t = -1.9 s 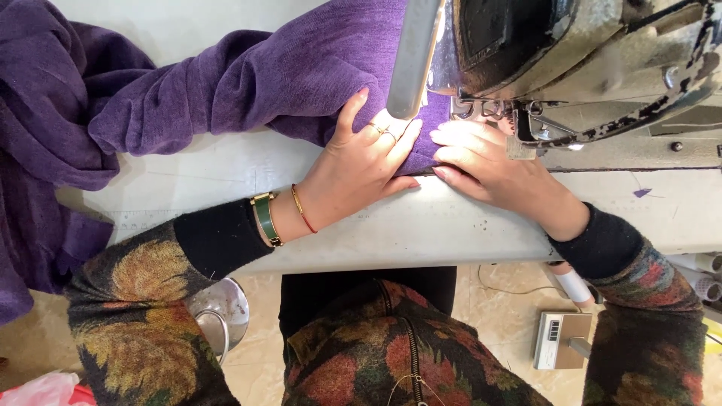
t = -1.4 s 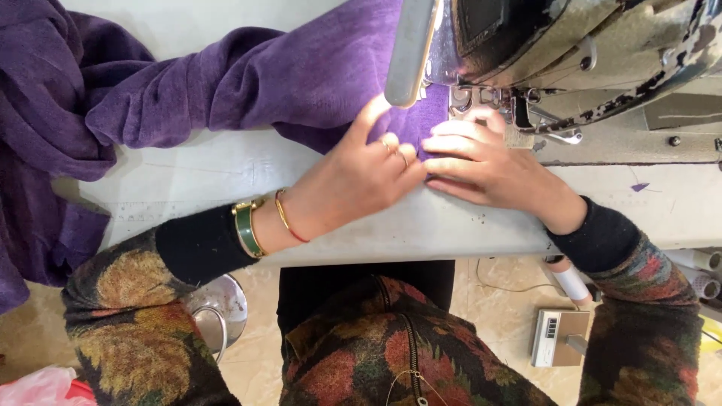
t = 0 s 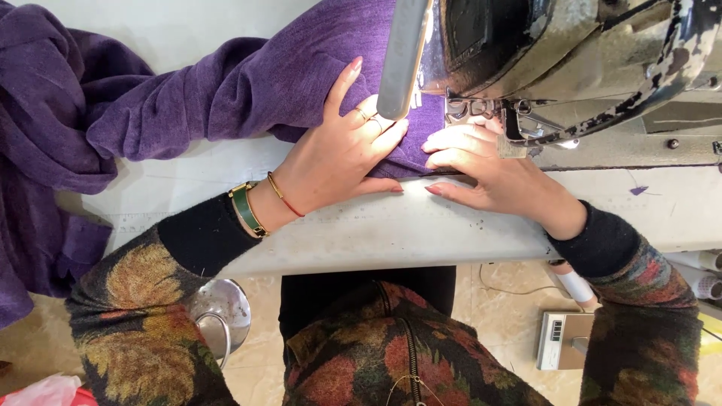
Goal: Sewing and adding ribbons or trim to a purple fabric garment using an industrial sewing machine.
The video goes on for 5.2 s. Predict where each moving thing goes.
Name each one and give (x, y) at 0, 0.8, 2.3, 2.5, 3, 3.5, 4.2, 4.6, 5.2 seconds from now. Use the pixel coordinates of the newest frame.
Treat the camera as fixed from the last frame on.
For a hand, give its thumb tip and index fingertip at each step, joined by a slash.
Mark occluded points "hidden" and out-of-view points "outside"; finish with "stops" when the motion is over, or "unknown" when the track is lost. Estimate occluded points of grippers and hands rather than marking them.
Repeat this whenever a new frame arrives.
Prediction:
purple fabric garment: (190, 104) (189, 129) stops
left hand: (407, 194)/(403, 120) (403, 146)/(391, 98) (398, 197)/(402, 142) (399, 193)/(401, 137) (404, 190)/(394, 145) (409, 196)/(400, 164) (394, 156)/(389, 166) (405, 198)/(415, 138) (406, 185)/(409, 132)
right hand: (432, 190)/(428, 167) (429, 206)/(424, 189) (434, 200)/(421, 166) (438, 198)/(422, 159) (433, 190)/(418, 157) (427, 185)/(427, 168) (436, 193)/(423, 166) (429, 181)/(425, 172) (425, 180)/(420, 160)

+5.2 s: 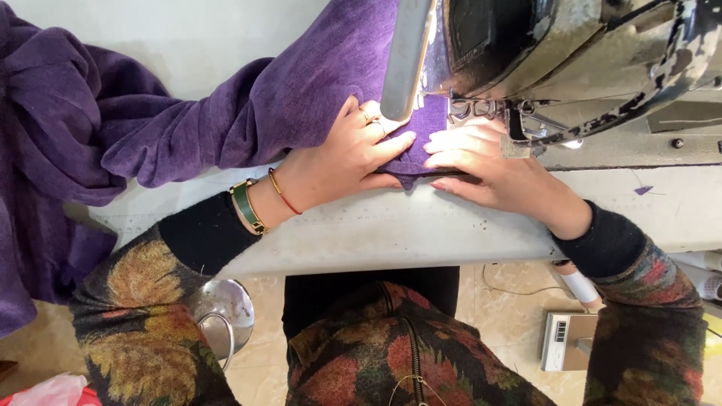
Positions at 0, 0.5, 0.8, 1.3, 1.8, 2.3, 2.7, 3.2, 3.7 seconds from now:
purple fabric garment: (196, 135) (194, 132) (195, 131) (194, 127) (192, 125) (194, 125) stops
left hand: (409, 189)/(411, 136) (404, 180)/(412, 129) (405, 181)/(412, 126) (406, 174)/(408, 122) (409, 171)/(403, 120) (412, 168)/(403, 119) (408, 164)/(374, 125) (411, 164)/(395, 119) (406, 161)/(369, 124)
right hand: (427, 184)/(423, 164) (430, 181)/(429, 158) (431, 181)/(430, 157) (427, 182)/(422, 149) (440, 182)/(435, 130) (435, 177)/(431, 129) (436, 176)/(431, 125) stops

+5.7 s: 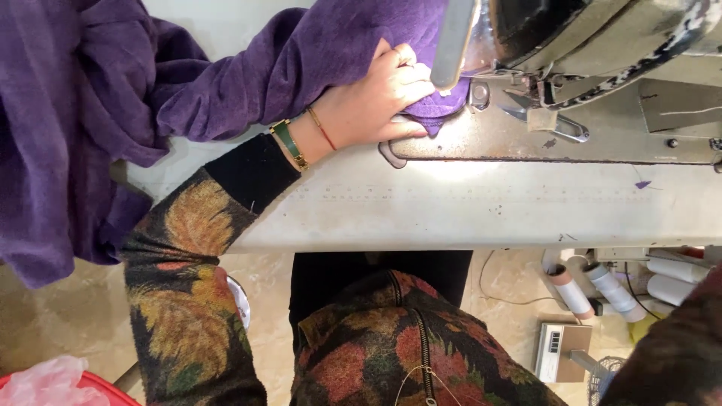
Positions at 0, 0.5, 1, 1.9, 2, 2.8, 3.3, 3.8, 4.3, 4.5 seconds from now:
purple fabric garment: (220, 99) (223, 98) (216, 103) (222, 106) (223, 108) (221, 109) (221, 112) (215, 125) stops
metal thread snips: (551, 124) (551, 124) (551, 124) (516, 140) (484, 158) (459, 150) (464, 151) (469, 161) (438, 161) (436, 159)
left hand: (433, 135)/(432, 94) (415, 166)/(411, 133) (407, 132)/(398, 136) (432, 163)/(447, 87) (432, 167)/(447, 94) (431, 176)/(432, 129) (419, 183)/(428, 99) (364, 116)/(353, 114) (367, 131)/(367, 124) (368, 131)/(364, 124)

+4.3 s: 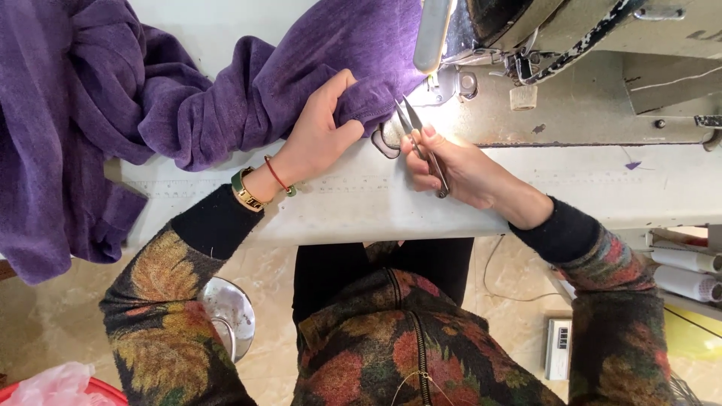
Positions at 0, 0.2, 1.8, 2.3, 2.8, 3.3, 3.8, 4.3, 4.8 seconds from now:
purple fabric garment: (208, 120) (206, 120) (215, 123) (210, 115) (211, 114) (211, 116) (209, 121) (221, 122) (223, 122)
metal thread snips: (423, 144) (421, 142) (528, 133) stops
left hand: (355, 121)/(353, 113) (356, 121)/(351, 113) (404, 105)/(396, 76) (376, 40)/(342, 41) (366, 66)/(370, 40) (386, 113)/(361, 102) (385, 106)/(364, 86) (403, 117)/(393, 100) (420, 115)/(427, 90)
right hand: (423, 124)/(406, 154) (423, 123)/(402, 151) (435, 168)/(441, 125) (460, 150)/(448, 147) (456, 131)/(479, 147) (480, 116)/(472, 124) (466, 122)/(471, 98) (421, 98)/(438, 105) (475, 103)/(476, 106)

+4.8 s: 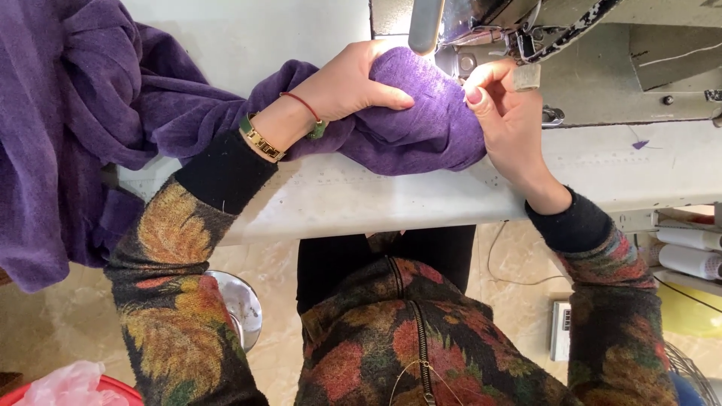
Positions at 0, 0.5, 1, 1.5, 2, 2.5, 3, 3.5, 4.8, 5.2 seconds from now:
left hand: (415, 101)/(421, 75) (415, 104)/(426, 69) (418, 97)/(417, 84) (419, 98)/(430, 69) (418, 99)/(371, 95) (413, 93)/(413, 103) (409, 109)/(387, 125) (405, 107)/(386, 129) (404, 92)/(393, 108) (404, 93)/(386, 115)
right hand: (471, 87)/(474, 90) (431, 110)/(440, 81) (469, 98)/(474, 106) (437, 108)/(449, 118) (449, 110)/(437, 119) (449, 111)/(457, 119) (427, 118)/(441, 109) (416, 109)/(425, 113) (442, 86)/(432, 66) (462, 83)/(467, 93)

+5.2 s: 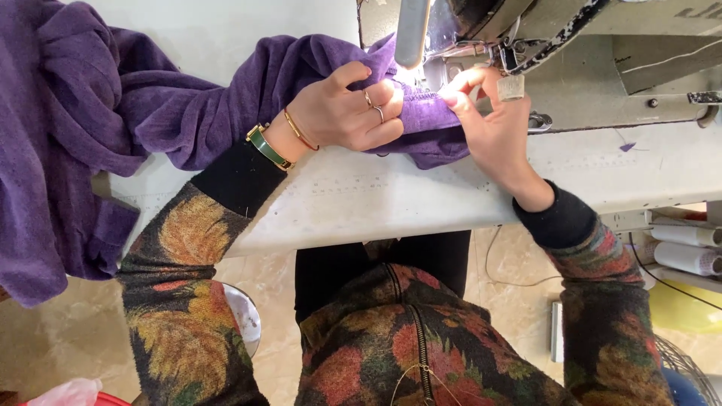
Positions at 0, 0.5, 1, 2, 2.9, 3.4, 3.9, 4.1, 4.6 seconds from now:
metal thread snips: (519, 122) (519, 122) (519, 122) (519, 122) (505, 152) (444, 132) (451, 129) (450, 120) (436, 104)
left hand: (392, 105)/(375, 126) (390, 106)/(375, 129) (400, 122)/(385, 130) (401, 82)/(363, 92) (411, 86)/(361, 90) (406, 79)/(358, 88) (402, 85)/(359, 87) (405, 81)/(358, 87) (403, 77)/(361, 86)
right hand: (449, 93)/(454, 103) (423, 102)/(446, 113) (432, 119)/(437, 125) (446, 100)/(454, 107) (489, 148)/(490, 152) (428, 118)/(430, 127) (438, 108)/(447, 124) (444, 114)/(450, 131) (418, 115)/(451, 122)

